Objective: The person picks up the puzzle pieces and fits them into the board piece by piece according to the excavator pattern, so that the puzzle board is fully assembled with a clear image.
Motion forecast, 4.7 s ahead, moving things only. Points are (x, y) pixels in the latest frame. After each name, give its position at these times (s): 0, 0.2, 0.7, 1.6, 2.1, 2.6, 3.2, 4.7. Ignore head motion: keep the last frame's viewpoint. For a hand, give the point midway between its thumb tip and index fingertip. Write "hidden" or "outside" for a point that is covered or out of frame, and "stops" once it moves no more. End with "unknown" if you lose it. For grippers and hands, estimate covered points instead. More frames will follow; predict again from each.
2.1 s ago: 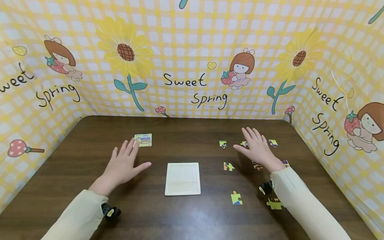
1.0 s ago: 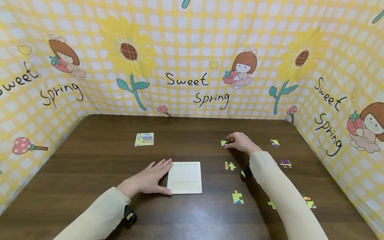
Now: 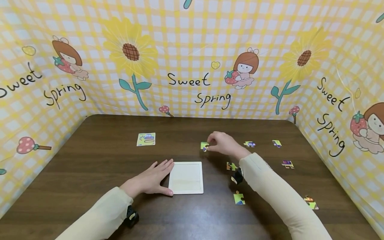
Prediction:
green corner puzzle piece with excavator arm: (205, 146) (192, 156) (178, 169) stops
puzzle piece with blue excavator cab: (250, 144) (250, 144) (250, 144) (250, 144) (250, 144) (249, 144) (249, 144) (188, 167)
right hand: (201, 146) (189, 155) (176, 166) (174, 168) (191, 153) (235, 140) (243, 145) (186, 165)

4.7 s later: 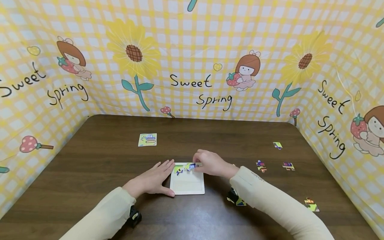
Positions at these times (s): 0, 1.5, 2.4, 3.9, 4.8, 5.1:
green corner puzzle piece with cab rear: (277, 145) (277, 145) hidden (265, 143) (205, 164) (197, 168)
right hand: (188, 166) (185, 164) (261, 138) (260, 140) (200, 160) (193, 163)

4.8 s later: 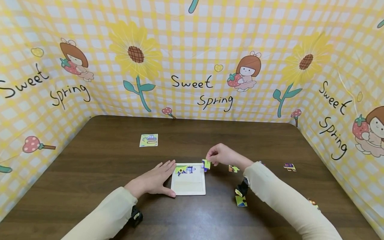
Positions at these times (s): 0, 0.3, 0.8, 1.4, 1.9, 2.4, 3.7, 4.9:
green corner puzzle piece with cab rear: (206, 165) (198, 168) stops
green and orange edge puzzle piece: (234, 169) hidden hidden hidden hidden (233, 168) (182, 178) (180, 178)
right hand: (201, 160) (194, 163) (191, 166) (197, 164) (218, 165) (229, 169) (181, 177) (175, 178)

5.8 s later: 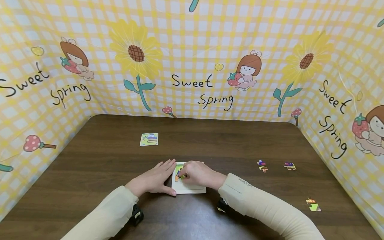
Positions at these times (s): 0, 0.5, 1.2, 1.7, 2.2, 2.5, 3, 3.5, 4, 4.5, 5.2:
purple and red center puzzle piece: (263, 165) (263, 165) (262, 165) (262, 165) (263, 165) (254, 162) (218, 162) (192, 176) stops
right hand: (175, 178) (175, 178) (231, 161) (254, 165) (257, 166) (249, 163) (214, 163) (188, 175) (185, 176) (184, 177) (229, 158)

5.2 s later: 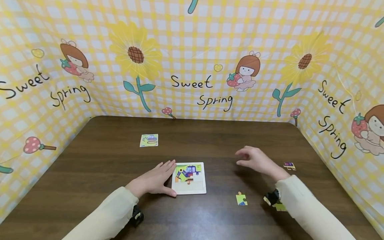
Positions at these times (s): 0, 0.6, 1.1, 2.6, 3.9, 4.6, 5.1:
purple puzzle piece with striped track: (289, 165) (289, 166) (289, 166) (223, 160) (197, 176) stops
right hand: (229, 158) (275, 160) (284, 167) (221, 160) (193, 178) (191, 178) (196, 177)

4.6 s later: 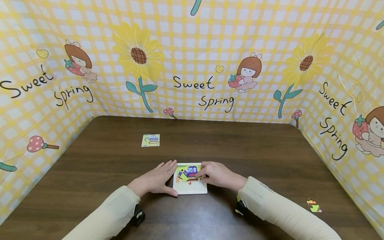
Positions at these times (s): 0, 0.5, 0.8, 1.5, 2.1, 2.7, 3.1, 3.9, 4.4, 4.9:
green corner puzzle piece with blue triangle: (242, 199) (242, 199) (242, 199) (242, 199) (217, 190) (183, 186) stops
right hand: (192, 178) (197, 177) (215, 183) (239, 199) (215, 190) (184, 184) (180, 185) (177, 185) (177, 184) (178, 179)

